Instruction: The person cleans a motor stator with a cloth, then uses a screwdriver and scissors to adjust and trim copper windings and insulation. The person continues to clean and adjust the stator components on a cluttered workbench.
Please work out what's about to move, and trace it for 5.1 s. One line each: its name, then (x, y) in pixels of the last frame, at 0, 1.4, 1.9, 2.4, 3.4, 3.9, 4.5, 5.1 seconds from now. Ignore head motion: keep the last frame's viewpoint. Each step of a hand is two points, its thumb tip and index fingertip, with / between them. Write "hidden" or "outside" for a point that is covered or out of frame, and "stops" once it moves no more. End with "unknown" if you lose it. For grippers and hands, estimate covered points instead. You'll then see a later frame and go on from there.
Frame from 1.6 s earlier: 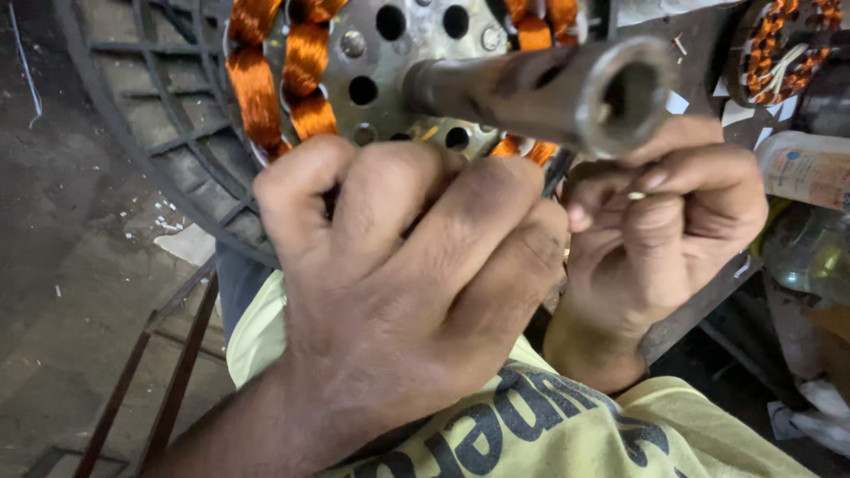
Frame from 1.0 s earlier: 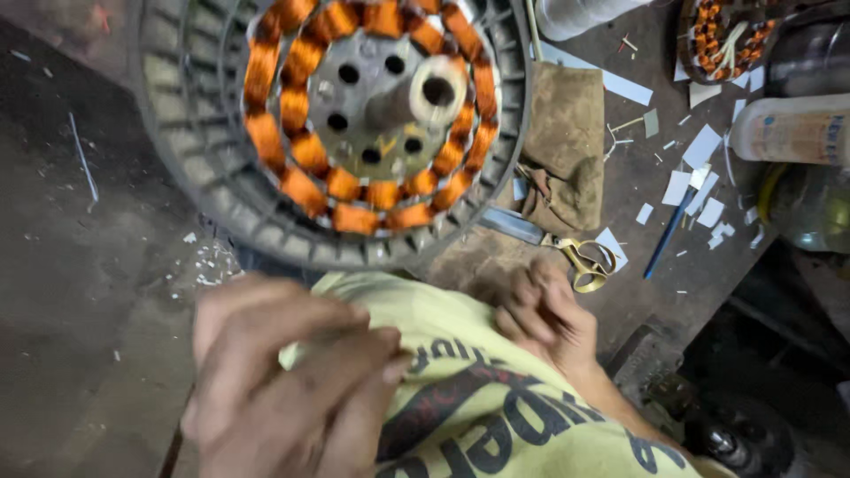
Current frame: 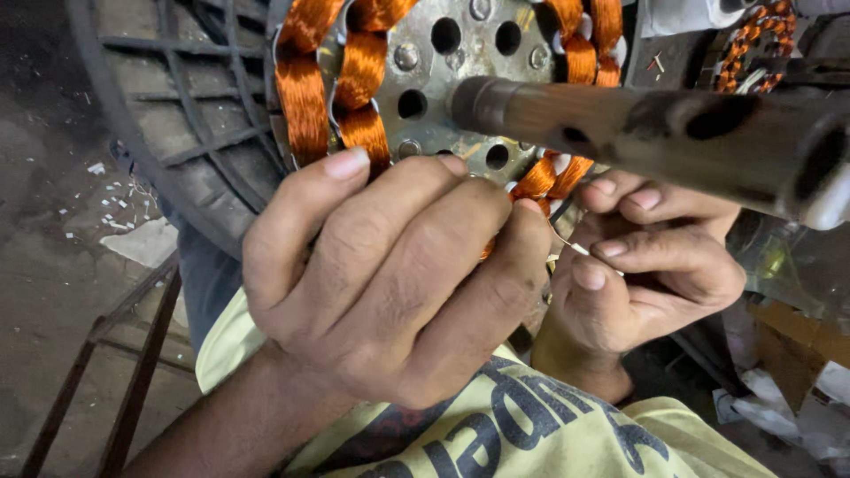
copper-wound stator with shaft: (452, 100) (463, 93) (457, 95) (458, 98) (470, 77) (473, 53) (459, 2) (430, 30)
left hand: (487, 229)/(515, 234) (499, 231)/(527, 230) (516, 237)/(531, 233) (520, 244)/(526, 238) (500, 252)/(525, 214) (521, 234)/(535, 190) (537, 207)/(556, 151) (503, 215)/(548, 153)
right hand: (588, 257)/(607, 253) (579, 238)/(602, 244) (565, 248)/(599, 240) (599, 240)/(605, 234) (580, 193)/(594, 188) (602, 209)/(581, 174) (583, 123)/(604, 111) (586, 178)/(595, 155)

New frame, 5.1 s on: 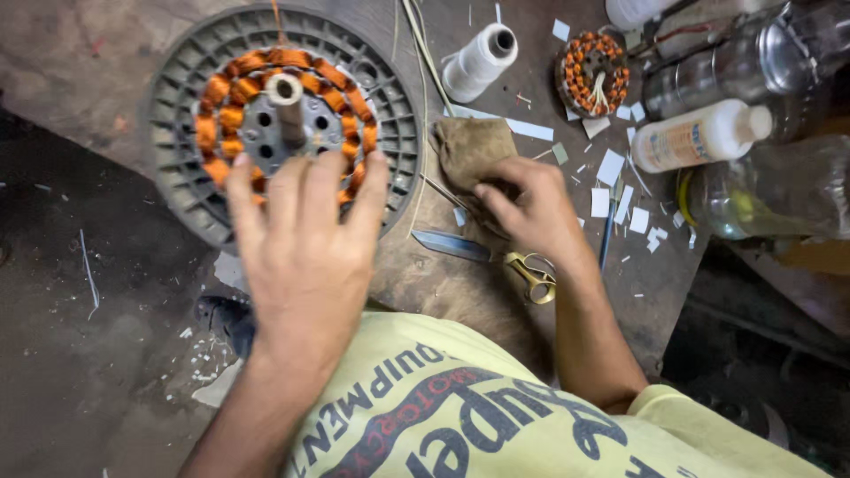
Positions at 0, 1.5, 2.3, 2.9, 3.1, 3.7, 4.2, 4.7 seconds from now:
copper-wound stator with shaft: (286, 133) (283, 145) (296, 158) (281, 135) stops
brown cloth rag: (473, 153) (473, 153) (473, 153) (473, 153) (473, 153) (473, 153) (473, 153) (489, 194)
green-handled screwdriver: hidden (638, 164) (522, 192) (643, 143) (660, 156) (625, 235) (616, 171) (517, 249)
left hand: (363, 206)/(369, 165) (341, 219)/(363, 190) (374, 226)/(374, 205) (414, 268)/(385, 195) (489, 334)/(457, 245) (429, 316)/(428, 311) (473, 259)/(447, 239) (491, 185)/(480, 171)
right hand: (481, 189)/(481, 173) (620, 166)/(584, 161) (450, 145)/(437, 161) (692, 112)/(623, 151) (712, 151)/(638, 193) (633, 254)/(597, 255) (592, 171)/(581, 175) (510, 239)/(502, 212)

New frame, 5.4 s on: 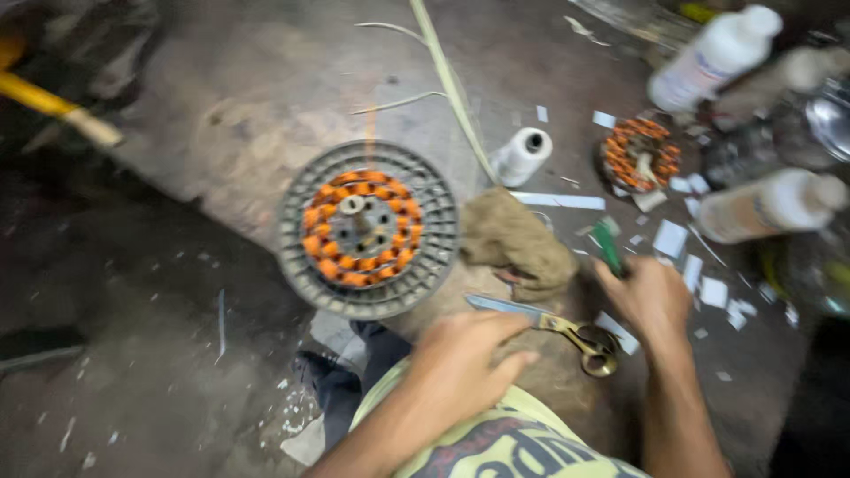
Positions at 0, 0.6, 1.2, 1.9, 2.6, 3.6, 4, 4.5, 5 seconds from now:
copper-wound stator with shaft: (361, 227) (361, 224) (399, 260) (390, 271) (373, 269) (352, 230) (373, 217) stops
brown cloth rag: (515, 243) (507, 236) (507, 213) (494, 249) (471, 266) (646, 235) (617, 253) (519, 291) (250, 414)
green-handled screwdriver: (614, 259) (602, 258) (589, 257) stops
left hand: (523, 346)/(515, 303) (381, 215)/(358, 210) (457, 299)/(464, 277) (440, 337)/(456, 305) (415, 324)/(436, 296) (355, 239)/(368, 221) (355, 214)/(388, 196) (331, 303)/(342, 270) (227, 397)/(255, 350)
right hand: (597, 268)/(617, 275) (544, 240)/(542, 223) (546, 220)/(494, 177) (484, 251)/(472, 189) (506, 292)/(462, 221) (650, 221)/(660, 159) (663, 255)/(647, 186) (571, 317)/(559, 250) (411, 201)/(378, 142)

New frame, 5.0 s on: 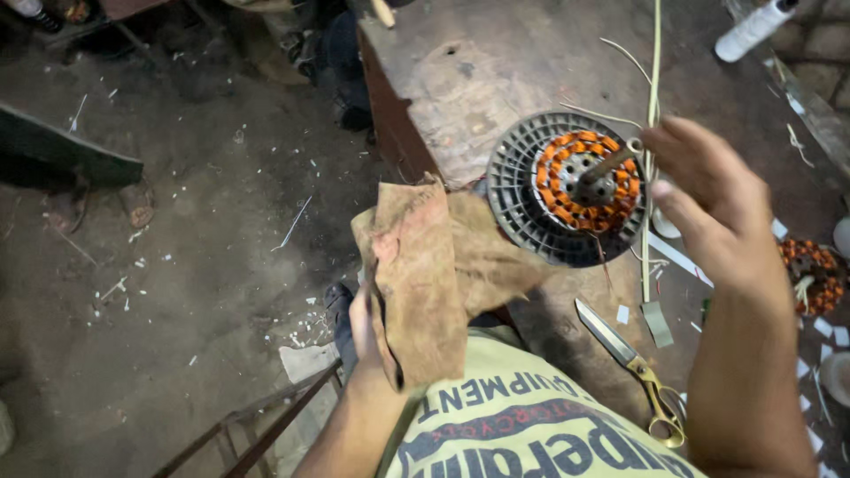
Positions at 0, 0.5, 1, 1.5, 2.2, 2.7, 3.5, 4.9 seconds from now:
copper-wound stator with shaft: (587, 182) (603, 178) (533, 239) (471, 292) (494, 311) (544, 268) (538, 306) (574, 267)
brown cloth rag: (432, 272) (353, 236) (388, 263) (383, 275) (386, 293) (389, 253) (273, 283) (368, 279)
left hand: (377, 260)/(419, 238) (317, 226)/(346, 196) (345, 283)/(377, 247) (403, 307)/(409, 288) (392, 298)/(396, 278) (387, 285)/(386, 258) (281, 281)/(285, 254) (366, 296)/(375, 277)
right hand: (645, 190)/(647, 131) (632, 161)/(628, 154) (561, 212)/(565, 203) (465, 290)/(479, 270) (513, 321)/(523, 310) (571, 264)/(585, 255) (554, 312)/(569, 306) (586, 272)/(606, 265)

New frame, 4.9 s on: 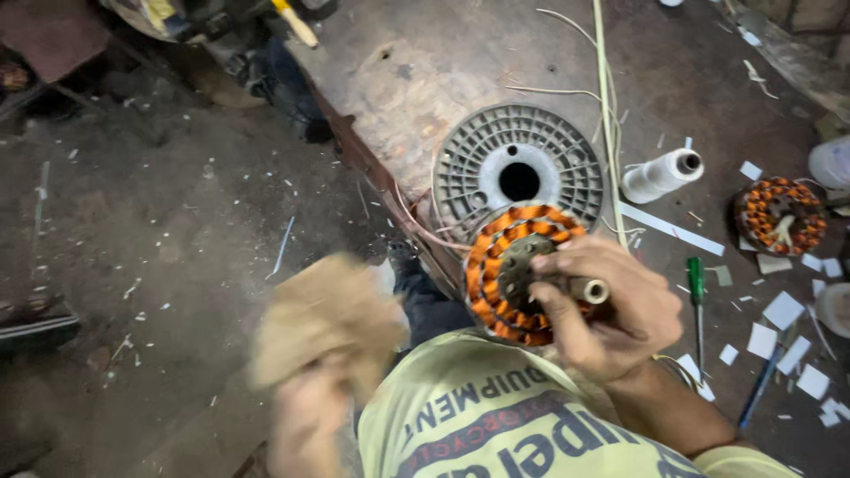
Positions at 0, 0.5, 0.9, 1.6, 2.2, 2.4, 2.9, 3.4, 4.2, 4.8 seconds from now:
copper-wound stator with shaft: (529, 272) (479, 308) (549, 271) (533, 194) (540, 185) (534, 191) (541, 191) stops
brown cloth rag: (329, 319) (321, 277) (136, 351) (427, 96) (422, 71) stops
left hand: (337, 331)/(343, 310) (356, 269)/(336, 245) (157, 315)/(168, 292) (458, 104)/(437, 81) (543, 275)/(556, 230) (564, 278)/(578, 247) (544, 194)/(551, 190) (550, 207)/(555, 205) (563, 303)/(597, 283) (519, 288)/(544, 266)
right hand: (542, 276)/(559, 267) (478, 327)/(492, 318) (561, 265)/(574, 249) (567, 200)/(558, 167) (595, 269)/(579, 261) (649, 338)/(628, 328) (551, 280)/(573, 253) (551, 250)/(580, 236) (568, 292)/(549, 263) (723, 361)/(712, 372)

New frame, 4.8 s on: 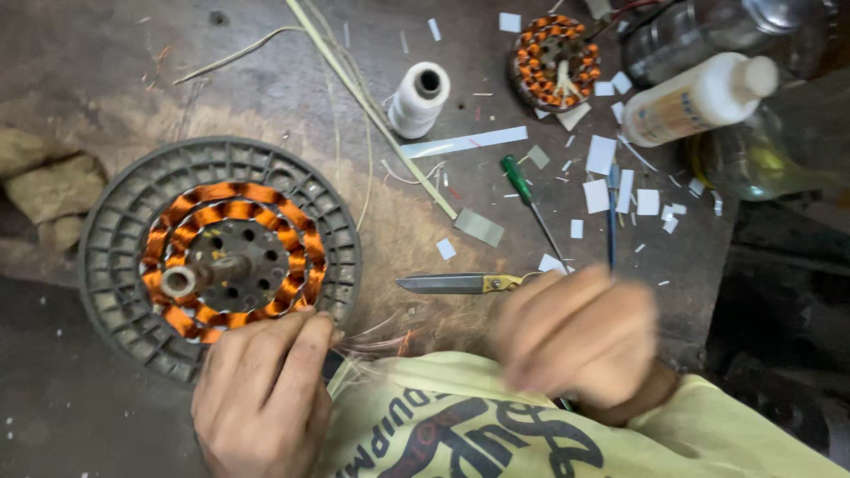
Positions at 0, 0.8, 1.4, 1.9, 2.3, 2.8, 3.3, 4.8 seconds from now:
copper-wound stator with shaft: (234, 263) (234, 263) (142, 134) stops
large grey wire spool: (220, 263) (220, 263) (143, 150) stops
green-handled screwdriver: (534, 210) (534, 210) (534, 210) (534, 210) (534, 210) (534, 210) (534, 210) (567, 171)
bunch of thin cream sleeving: (348, 93) (322, 65) (363, 216) (354, 223) (353, 215) (347, 212) (333, 206) (334, 194)
long pale insulation strip: (368, 106) (368, 106) (368, 106) (368, 106) (344, 119) (394, 140) stops
left hand: (312, 357)/(318, 320) (324, 404)/(168, 386) (245, 272)/(125, 242) (343, 304)/(359, 294) (351, 311)/(367, 302) (348, 304)/(359, 302) (359, 268)/(367, 265) (352, 287)/(364, 287)
right hand: (529, 355)/(523, 381) (363, 166)/(334, 154) (397, 261)/(367, 239) (399, 282)/(376, 259) (424, 231)/(425, 210) (366, 182)/(374, 175) (378, 289)/(368, 267) (543, 228)/(543, 208)

